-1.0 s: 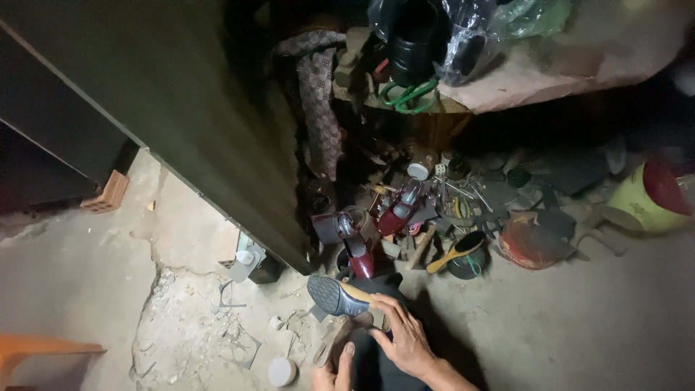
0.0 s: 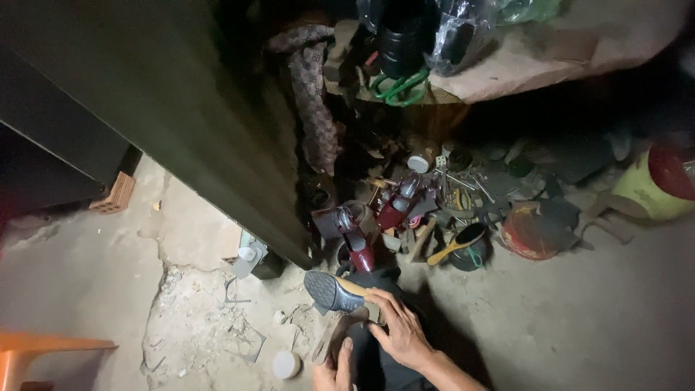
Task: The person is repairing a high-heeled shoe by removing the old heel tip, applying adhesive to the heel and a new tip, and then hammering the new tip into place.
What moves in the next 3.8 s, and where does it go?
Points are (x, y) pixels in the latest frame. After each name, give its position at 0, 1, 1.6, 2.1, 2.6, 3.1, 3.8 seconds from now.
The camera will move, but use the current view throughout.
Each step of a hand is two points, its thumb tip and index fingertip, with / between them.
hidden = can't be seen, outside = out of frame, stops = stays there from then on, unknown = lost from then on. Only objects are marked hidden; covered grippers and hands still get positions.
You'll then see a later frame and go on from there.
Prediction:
wooden-handled hammer: (338, 333) (315, 321) (335, 329) (334, 328) (341, 354) (341, 338) outside
left hand: (351, 338)/(356, 317) (323, 330)/(331, 307) (343, 332)/(346, 320) (347, 329)/(348, 330) (342, 360)/(340, 359) (343, 344)/(344, 341) outside

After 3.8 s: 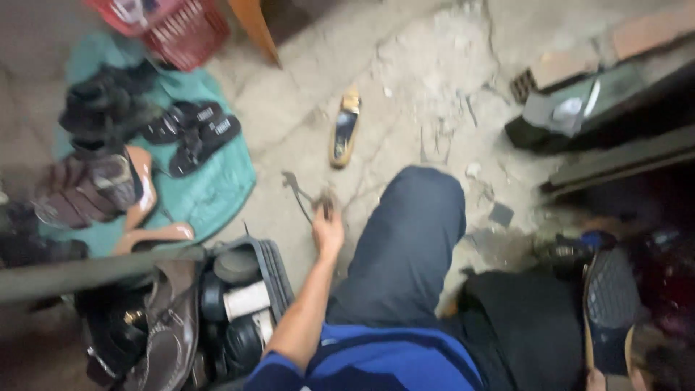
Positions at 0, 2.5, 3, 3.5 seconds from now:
wooden-handled hammer: (327, 204) hidden hidden (530, 310)

